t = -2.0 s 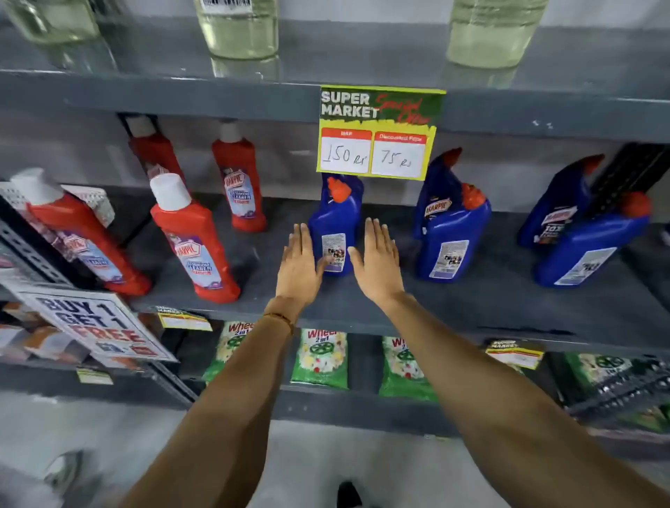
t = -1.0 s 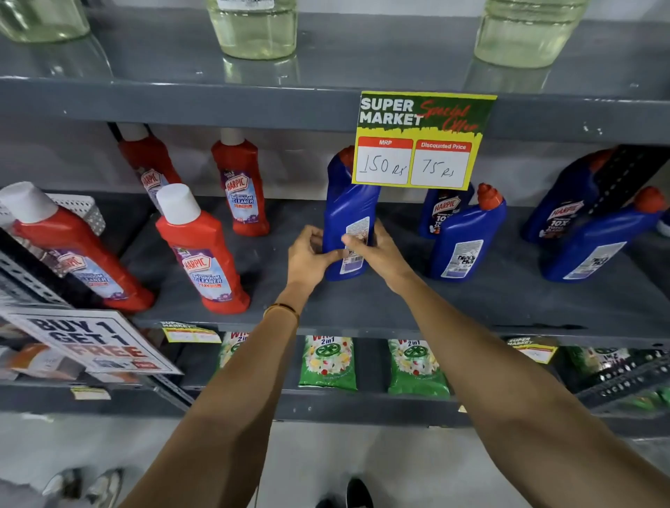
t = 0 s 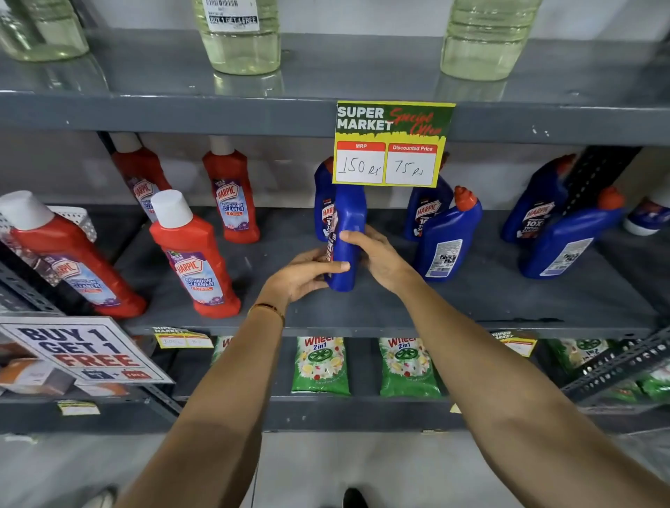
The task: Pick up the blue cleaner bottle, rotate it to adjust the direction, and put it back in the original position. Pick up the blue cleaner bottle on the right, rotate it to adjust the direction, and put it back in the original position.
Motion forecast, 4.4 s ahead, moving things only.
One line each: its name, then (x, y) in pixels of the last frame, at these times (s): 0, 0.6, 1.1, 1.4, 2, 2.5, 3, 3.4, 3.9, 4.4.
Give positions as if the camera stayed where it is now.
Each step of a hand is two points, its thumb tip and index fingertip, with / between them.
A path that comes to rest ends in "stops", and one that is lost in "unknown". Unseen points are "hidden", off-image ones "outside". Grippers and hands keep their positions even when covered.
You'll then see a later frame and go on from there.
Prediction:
blue Harpic cleaner bottle: (347, 233) (331, 234) (330, 242) (331, 240) (327, 243) stops
blue Harpic cleaner bottle: (449, 238) (449, 238) (449, 238) (449, 238) (449, 238) (444, 235) (446, 217) (462, 222) (459, 220) (445, 238)
left hand: (348, 269)/(349, 254) (339, 270)/(318, 252) (327, 275)/(314, 261) (323, 273)/(309, 270) (401, 274)/(379, 264) (443, 267)/(422, 251) (451, 248)/(426, 246) (452, 260)/(441, 241) (466, 255)/(456, 250) (440, 272)/(422, 260)
right hand: (339, 238)/(335, 227) (337, 251)/(340, 225) (338, 261)/(343, 236) (352, 262)/(370, 243) (447, 266)/(458, 260) (456, 256)/(453, 250) (444, 235)/(439, 224) (443, 240)/(443, 230) (460, 234)/(450, 233) (458, 263)/(456, 243)

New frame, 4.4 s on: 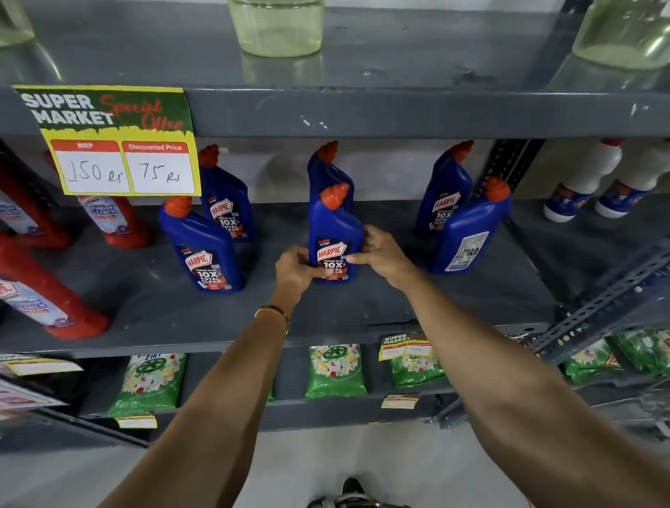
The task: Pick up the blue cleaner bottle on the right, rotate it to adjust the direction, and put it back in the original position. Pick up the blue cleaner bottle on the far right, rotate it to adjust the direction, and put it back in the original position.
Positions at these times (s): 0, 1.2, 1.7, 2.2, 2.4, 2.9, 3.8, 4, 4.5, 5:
blue Harpic cleaner bottle: (469, 230) (469, 230) (466, 227) (479, 207) (490, 217) (489, 221) (471, 229) (474, 231) (468, 230) (471, 238)
left hand: (333, 274)/(315, 261) (422, 266)/(390, 262) (462, 262)/(441, 246) (488, 241)/(457, 231) (479, 259)/(461, 236) (476, 259)/(469, 249) (467, 262)/(441, 248) (470, 263)/(445, 250) (460, 267)/(443, 255) (461, 278)/(442, 271)
right hand: (347, 264)/(350, 241) (466, 268)/(483, 260) (471, 256)/(472, 241) (477, 228)/(475, 217) (471, 235)/(468, 223) (489, 235)/(472, 232) (484, 246)/(479, 222) (484, 252)/(476, 238) (465, 278)/(463, 256) (465, 284)/(466, 267)

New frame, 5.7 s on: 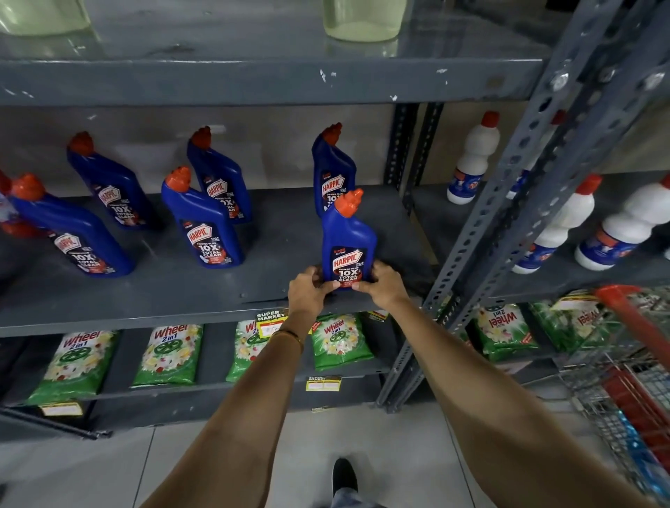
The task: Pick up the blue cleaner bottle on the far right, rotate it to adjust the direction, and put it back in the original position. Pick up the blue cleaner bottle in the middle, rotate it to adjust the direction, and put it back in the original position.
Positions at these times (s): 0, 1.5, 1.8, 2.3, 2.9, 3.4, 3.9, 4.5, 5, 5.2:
blue Harpic cleaner bottle: (202, 222) (202, 222) (202, 222) (208, 222) (206, 248) (205, 253) stops
left hand: (339, 284)/(324, 273) (196, 282)/(186, 266) (189, 265)/(175, 250) (204, 263)/(197, 252) (200, 291)/(192, 278) (198, 296)/(192, 280) (187, 301)/(182, 283) (70, 299)/(73, 288) (68, 273)/(67, 253) (77, 269)/(80, 256)
right hand: (351, 288)/(361, 270) (226, 283)/(256, 274) (213, 260)/(236, 251) (223, 266)/(236, 252) (224, 291)/(237, 281) (223, 295)/(238, 288) (224, 300)/(237, 291) (136, 306)/(169, 302) (94, 271)/(118, 264) (97, 270)/(121, 260)

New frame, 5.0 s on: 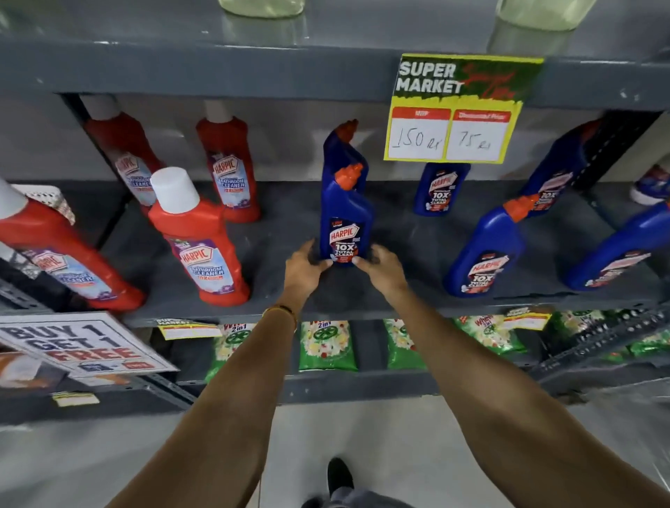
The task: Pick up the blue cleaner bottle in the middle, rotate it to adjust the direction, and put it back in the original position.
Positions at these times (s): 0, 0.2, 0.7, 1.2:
blue Harpic cleaner bottle: (345, 220) (346, 218) (353, 235) (354, 248)
left hand: (331, 262)/(313, 241) (335, 258)/(325, 244) (341, 274)/(327, 262) (340, 290)/(324, 279)
right hand: (352, 260)/(360, 253) (346, 259)/(355, 249) (354, 275)/(362, 263) (355, 289)/(366, 282)

